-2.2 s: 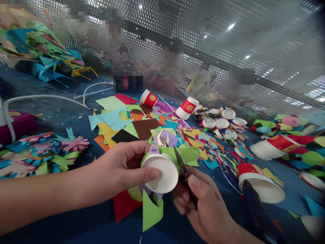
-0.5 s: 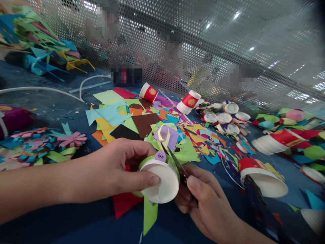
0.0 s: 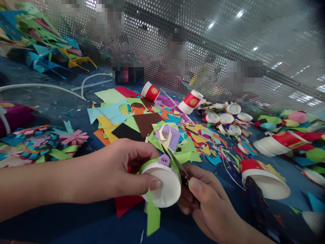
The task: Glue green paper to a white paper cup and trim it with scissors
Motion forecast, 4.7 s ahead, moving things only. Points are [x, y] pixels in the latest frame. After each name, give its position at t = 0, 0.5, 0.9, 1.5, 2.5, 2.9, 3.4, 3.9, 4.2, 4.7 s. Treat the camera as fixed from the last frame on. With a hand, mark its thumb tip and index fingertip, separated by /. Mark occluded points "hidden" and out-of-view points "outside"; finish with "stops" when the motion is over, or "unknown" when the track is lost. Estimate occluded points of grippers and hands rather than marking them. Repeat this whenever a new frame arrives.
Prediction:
white paper cup base with green trim: [161, 184] [158, 179] [156, 167] [157, 172] [151, 184] [149, 186] [149, 185] [150, 177] stops
red-handled scissors: [183, 176] [183, 175] [185, 172] [185, 172] [174, 178] [174, 180] [172, 179] [175, 174] stops
light green paper offcut: [153, 217] [148, 217] [141, 196] [146, 209] [148, 222] [151, 226] [154, 226] [159, 223] stops
left hand: [163, 188]/[157, 179] [162, 183]/[153, 178] [166, 176]/[158, 169] [165, 179]/[160, 175] [155, 188]/[147, 188] [152, 190]/[142, 188] [154, 189]/[150, 181] [155, 181]/[160, 156] [157, 179]/[163, 147] [156, 183]/[164, 147]
right hand: [185, 174]/[176, 191] [183, 174]/[180, 192] [184, 169]/[186, 190] [185, 169]/[179, 188] [178, 178]/[174, 196] [175, 178]/[169, 196] [173, 177]/[171, 195] [175, 172]/[179, 191] [174, 172]/[179, 190] [174, 175]/[176, 192]

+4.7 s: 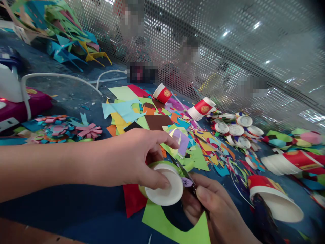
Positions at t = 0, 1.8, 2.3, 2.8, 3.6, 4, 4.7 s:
white paper cup base with green trim: [164, 184] [170, 154] [170, 164] [171, 155] [170, 156] [170, 154] [169, 153]
red-handled scissors: [191, 184] [189, 154] stops
light green paper offcut: [174, 232] [206, 159] [216, 165] [231, 173] stops
left hand: [171, 188]/[178, 152] [178, 155]/[164, 150] [180, 162]/[169, 149] [179, 157]/[165, 136] [181, 164]/[167, 139] [178, 158]/[165, 136] [174, 159]/[164, 136]
right hand: [194, 183]/[188, 201] [214, 151]/[204, 158] [166, 205]/[179, 151] [176, 175]/[172, 184] [174, 174]/[166, 175] [174, 173]/[172, 182] [175, 172]/[166, 174]

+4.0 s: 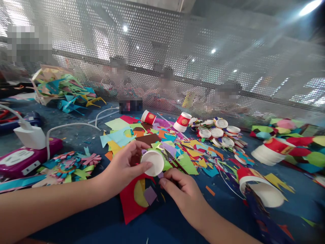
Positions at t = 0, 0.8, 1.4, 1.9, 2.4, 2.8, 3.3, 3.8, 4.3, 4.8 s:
white paper cup base with green trim: [153, 163] [153, 163] [153, 162] [154, 165] [153, 164] [153, 163] [155, 170] [159, 172] [169, 187] [168, 191]
red paper sheet with round cutout: [129, 202] [129, 202] [129, 202] [129, 202] [129, 202] [129, 202] [129, 202] [129, 202] [129, 202] [133, 211]
left hand: [156, 163]/[148, 150] [153, 165]/[147, 150] [153, 164]/[147, 150] [155, 168]/[149, 154] [155, 166]/[149, 153] [155, 165]/[148, 151] [159, 170]/[151, 158] [158, 169]/[151, 164] [163, 187]/[155, 182] [159, 195]/[157, 192]
right hand: [159, 178]/[161, 187] [160, 176]/[157, 183] [160, 177]/[158, 185] [159, 177]/[155, 183] [157, 177]/[154, 181] [156, 182]/[157, 181] [161, 177]/[162, 181] [166, 178]/[167, 182] [181, 191]/[181, 190] [261, 174]/[257, 148]

